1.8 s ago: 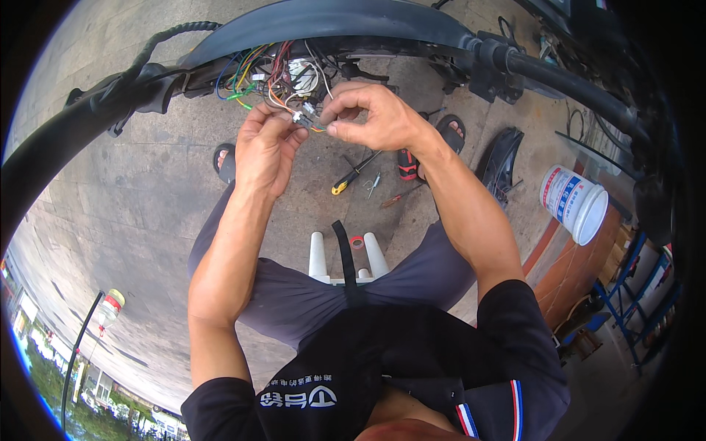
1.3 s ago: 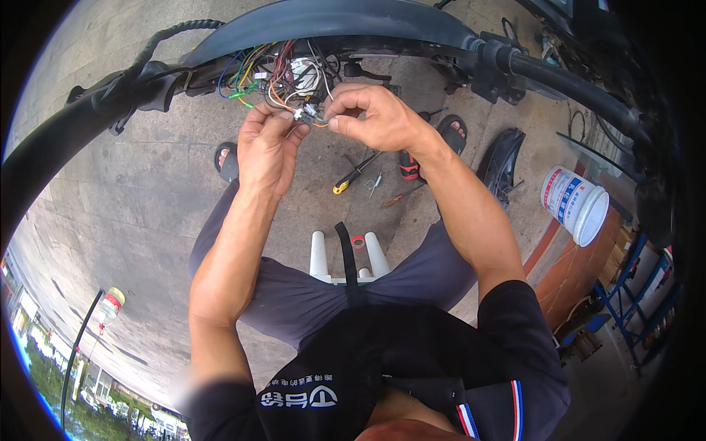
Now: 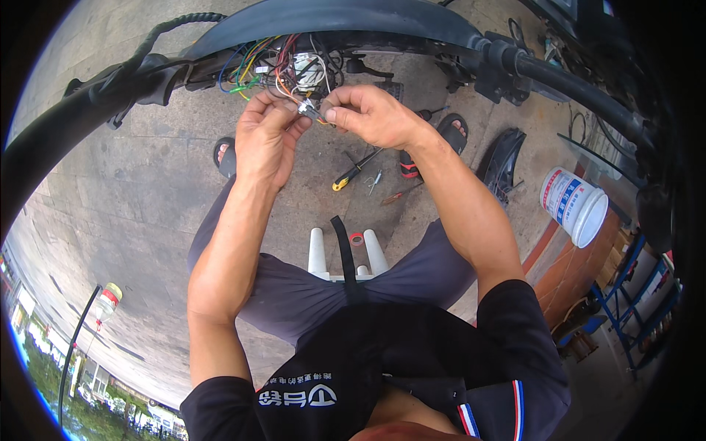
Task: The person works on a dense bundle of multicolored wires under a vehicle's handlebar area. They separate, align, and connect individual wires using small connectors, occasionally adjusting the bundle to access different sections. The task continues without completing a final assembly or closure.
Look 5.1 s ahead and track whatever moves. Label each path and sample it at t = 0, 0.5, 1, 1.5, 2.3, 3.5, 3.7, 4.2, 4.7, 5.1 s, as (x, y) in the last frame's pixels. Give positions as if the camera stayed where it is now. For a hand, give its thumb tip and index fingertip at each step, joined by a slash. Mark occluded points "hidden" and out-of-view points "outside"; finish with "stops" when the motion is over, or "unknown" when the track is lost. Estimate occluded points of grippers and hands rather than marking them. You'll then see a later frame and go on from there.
white and gray connector with orange wires: (309, 111) (302, 113) (300, 111) (300, 109) (295, 104) (294, 104) (295, 107) (296, 105) (300, 113) (300, 119)
left hand: (291, 102)/(286, 92) (289, 105)/(284, 95) (291, 105)/(286, 91) (290, 102)/(284, 87) (311, 115)/(307, 116) (315, 118)/(309, 118) (315, 121)/(309, 122) (312, 119)/(311, 114) (316, 122)/(315, 122) (316, 125)/(315, 126)
right hand: (329, 118)/(327, 120) (323, 115)/(322, 115) (319, 113)/(317, 110) (318, 113)/(316, 113) (318, 107)/(316, 112) (323, 112)/(320, 110) (324, 112)/(320, 110) (323, 115)/(320, 115) (325, 118)/(323, 117) (325, 122)/(324, 119)

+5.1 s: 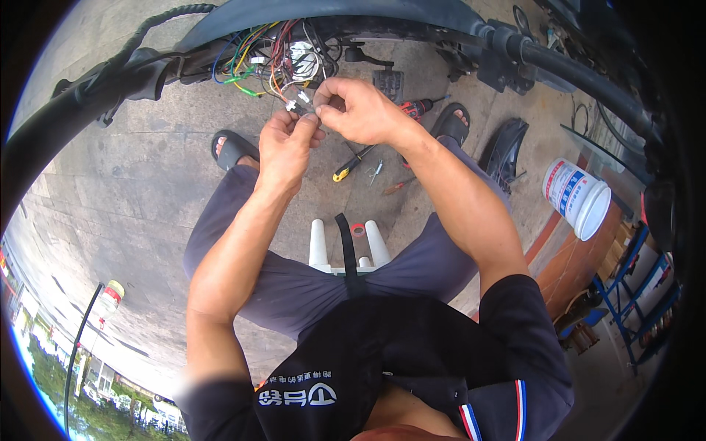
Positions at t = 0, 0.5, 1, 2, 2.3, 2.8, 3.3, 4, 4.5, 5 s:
white and gray connector with orange wires: (297, 109) (288, 109) (290, 103) (301, 96) (290, 93) (284, 90) (290, 93) (291, 94) (296, 93) (300, 102)
white wire with small white plug: (322, 60) (346, 40) (358, 45) (344, 61) (340, 64) (324, 62) stops
left hand: (313, 115)/(312, 117) (305, 115)/(307, 115) (308, 110)/(309, 107) (319, 107)/(320, 102) (311, 103)/(314, 97) (305, 100)/(311, 98) (310, 103)/(311, 101) (308, 103)/(305, 105) (309, 103)/(310, 104) (312, 108)/(315, 111)
right hand: (323, 112)/(322, 109) (339, 76)/(335, 69) (357, 65)/(363, 41) (348, 76)/(346, 69) (344, 78)/(341, 69) (332, 81)/(329, 77) (335, 80)/(332, 71) (323, 108)/(319, 99) (327, 100)/(326, 98) (328, 105)/(326, 103)

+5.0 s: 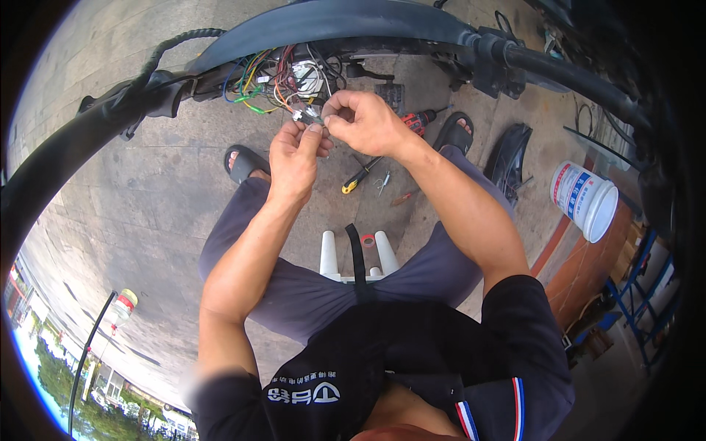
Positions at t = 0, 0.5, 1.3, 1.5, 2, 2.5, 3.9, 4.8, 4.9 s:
left hand: (316, 124)/(319, 126) (318, 126)/(321, 127) (317, 126)/(320, 128) (316, 126)/(319, 128) (318, 126)/(321, 127) (317, 124)/(316, 125) (307, 125)/(305, 119) (307, 117)/(306, 111) (307, 117)/(306, 108)

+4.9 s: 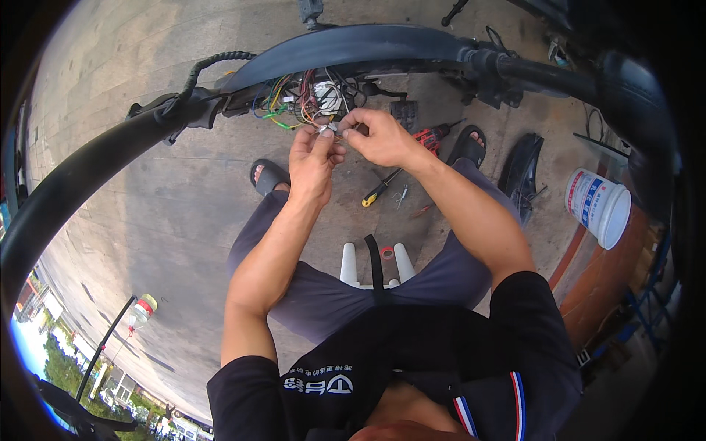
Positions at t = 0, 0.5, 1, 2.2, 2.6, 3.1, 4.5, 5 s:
white and gray connector with orange wires: (329, 129) (330, 131) (330, 131) (330, 130) (330, 131) (331, 129) (315, 123) (315, 122)
right hand: (350, 135)/(346, 132) (351, 133)/(346, 131) (350, 131)/(346, 130) (354, 124)/(349, 118) (359, 118)/(352, 110) (349, 137)/(349, 129) stops

